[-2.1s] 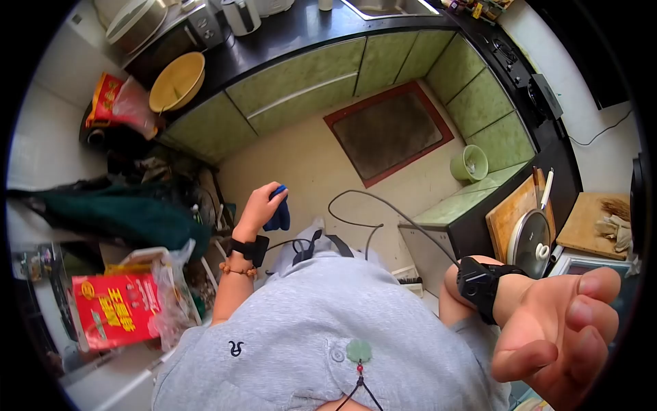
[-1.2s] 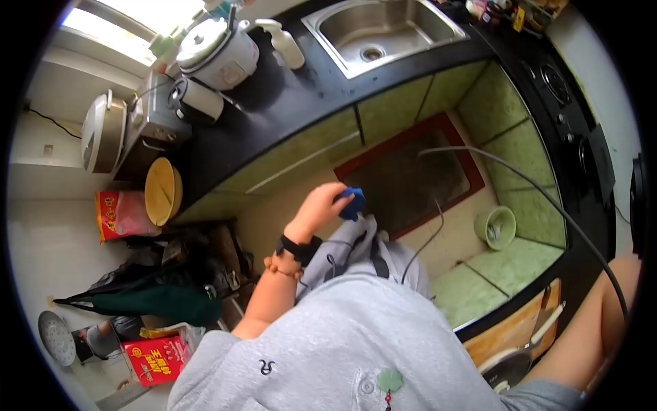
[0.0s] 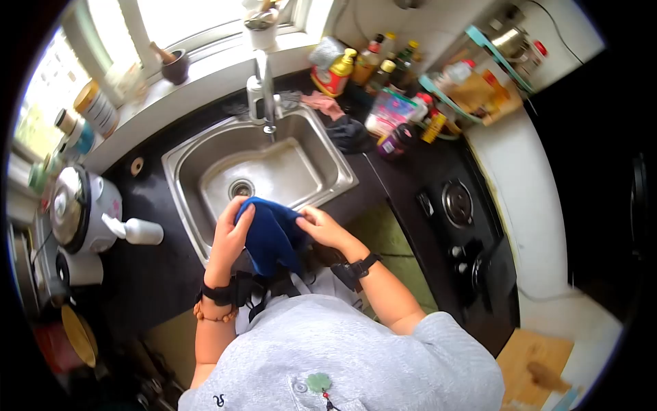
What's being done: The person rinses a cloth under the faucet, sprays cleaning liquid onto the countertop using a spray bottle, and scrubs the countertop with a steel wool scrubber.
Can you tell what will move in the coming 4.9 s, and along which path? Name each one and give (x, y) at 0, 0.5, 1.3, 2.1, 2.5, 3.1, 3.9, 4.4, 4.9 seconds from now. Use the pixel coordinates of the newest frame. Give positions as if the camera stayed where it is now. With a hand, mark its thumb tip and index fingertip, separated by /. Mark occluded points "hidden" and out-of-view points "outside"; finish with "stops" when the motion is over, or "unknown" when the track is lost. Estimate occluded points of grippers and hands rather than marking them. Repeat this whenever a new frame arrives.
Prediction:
blue cloth: (271, 234) (272, 177) (272, 160) (279, 149) (268, 159) (279, 147) (277, 172) (273, 151) (268, 170)
left hand: (252, 210)/(256, 208) (257, 159)/(264, 161) (261, 142)/(268, 142) (268, 132)/(276, 136) (261, 144)/(267, 143) (271, 133)/(275, 136) (267, 156)/(272, 156) (245, 141)/(253, 145) (250, 144)/(260, 147)
right hand: (296, 222)/(296, 221) (292, 120)/(296, 108) (276, 114)/(277, 102) (275, 105)/(278, 108) (273, 115)/(277, 102) (281, 101)/(278, 105) (259, 149)/(262, 147) (272, 144)/(273, 142) (255, 135)/(257, 142)

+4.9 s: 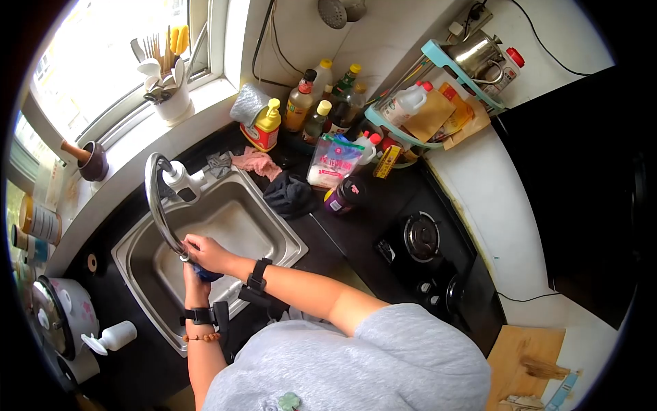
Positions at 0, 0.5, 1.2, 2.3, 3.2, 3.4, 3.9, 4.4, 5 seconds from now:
blue cloth: (207, 272) (201, 271) (206, 254) (211, 271) (207, 278) (204, 274) (206, 267) (206, 269) (207, 277)
left hand: (183, 245)/(196, 240) (190, 247)/(194, 246) (188, 256)/(196, 255) (208, 275)/(206, 258) (206, 283)/(202, 256) (207, 284)/(201, 253) (190, 269)/(193, 258) (189, 259)/(200, 247) (187, 266)/(200, 255)
right hand: (182, 245)/(187, 249) (186, 249)/(195, 253) (193, 242)/(201, 241) (193, 243)/(202, 245) (192, 253)/(198, 257) (193, 259)/(201, 260) (192, 243)/(198, 246) (188, 249)/(195, 249) (188, 255)/(196, 254)

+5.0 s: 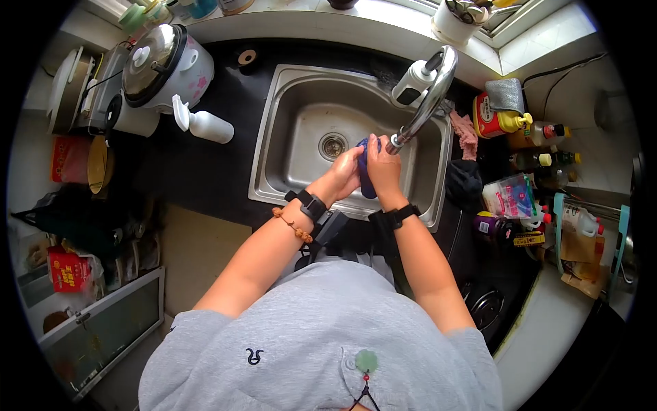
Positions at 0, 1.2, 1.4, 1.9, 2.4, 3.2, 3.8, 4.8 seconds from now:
blue cloth: (365, 170) (370, 165) (379, 168) (377, 163) (379, 172) (380, 157) (376, 151) (370, 163)
left hand: (361, 145)/(379, 150) (371, 139)/(384, 145) (378, 148)/(390, 148) (384, 149)/(381, 148) (381, 131)/(399, 138) (379, 129)/(369, 127) (381, 135)/(380, 130) (378, 131)/(383, 142)
right hand: (371, 139)/(375, 144) (375, 141)/(382, 139) (385, 132)/(390, 137) (387, 139)/(395, 136) (382, 139)/(389, 135) (393, 130)/(391, 131) (381, 140)/(386, 131) (383, 140)/(384, 143)

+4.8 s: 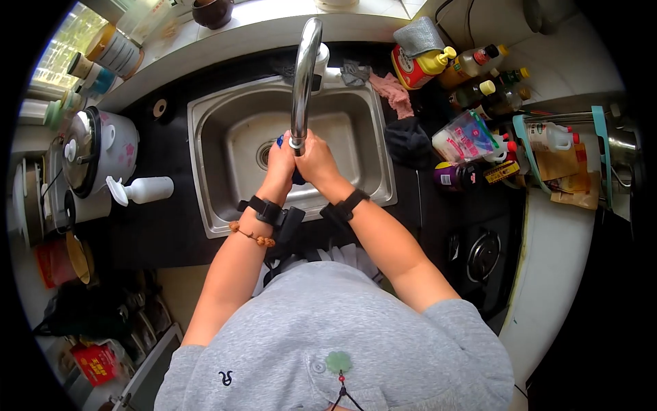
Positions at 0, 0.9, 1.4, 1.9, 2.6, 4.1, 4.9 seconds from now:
blue cloth: (294, 166) (284, 137) (291, 139) (291, 144) (278, 170) (295, 183) (298, 177)
left hand: (290, 132)/(300, 140) (281, 126)/(302, 130) (296, 126)/(307, 130) (296, 135)/(305, 144) (266, 150)/(275, 154) (282, 162)/(306, 168) (274, 181)/(282, 169)
right hand: (297, 139)/(301, 141) (286, 141)/(293, 125) (292, 138)/(298, 124) (298, 140)/(305, 141) (320, 80)/(334, 74) (287, 184)/(290, 163) (327, 189)/(324, 161)

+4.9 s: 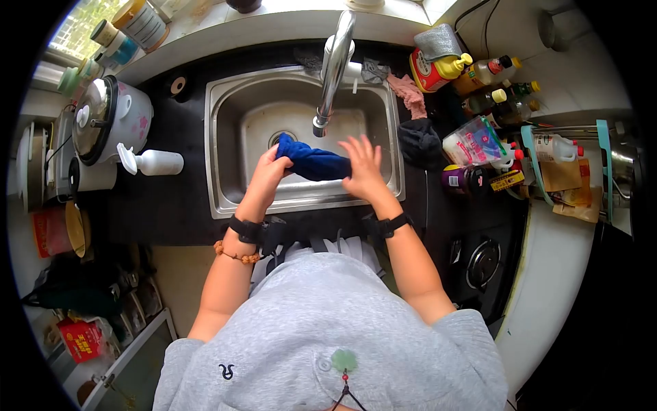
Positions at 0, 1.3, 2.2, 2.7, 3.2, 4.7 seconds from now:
blue cloth: (313, 161) (302, 180) (310, 170) (320, 161) (326, 166) (246, 230)
left hand: (291, 162)/(299, 151) (311, 201)/(321, 172) (316, 190)/(320, 170) (314, 157)/(314, 151) (320, 159)/(323, 153) (246, 213)/(245, 208)
right hand: (340, 177)/(340, 149) (303, 167)/(302, 140) (317, 159)/(312, 154) (317, 160)/(317, 146) (323, 166)/(322, 158) (254, 232)/(249, 198)

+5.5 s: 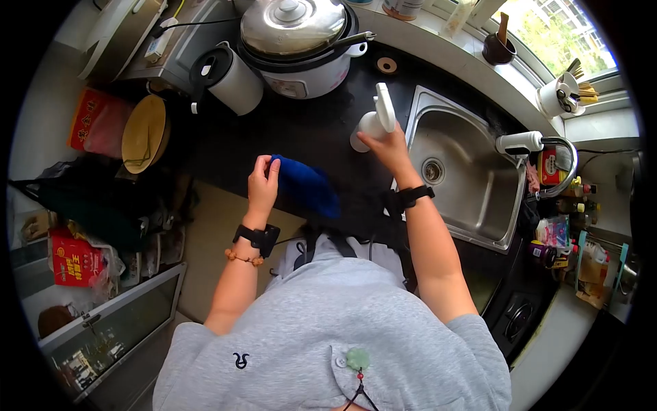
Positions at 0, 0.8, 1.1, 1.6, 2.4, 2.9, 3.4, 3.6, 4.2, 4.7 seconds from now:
blue cloth: (305, 185) (327, 184) (327, 184) (310, 174) (266, 169) (266, 170) (266, 170) (260, 171) (243, 173) (247, 174)
white spray bottle: (374, 124) (455, 186) (460, 221) (428, 204) (403, 201) (386, 202) (371, 209) (367, 209) (335, 204) (413, 179)
left hand: (281, 162)/(276, 161) (428, 231)/(431, 194) (416, 251)/(434, 214) (342, 190)/(336, 157) (278, 183)/(270, 151) (279, 182)/(271, 151) (279, 182)/(271, 152) (271, 181)/(263, 152) (256, 182)/(247, 154) (259, 182)/(250, 155)
right hand: (361, 135)/(379, 109) (492, 192)/(474, 154) (493, 228)/(497, 173) (434, 183)/(443, 171) (402, 178)/(407, 175) (381, 179)/(386, 175) (359, 202)/(362, 193) (353, 204)/(356, 193) (329, 202)/(330, 193) (416, 145)/(419, 145)

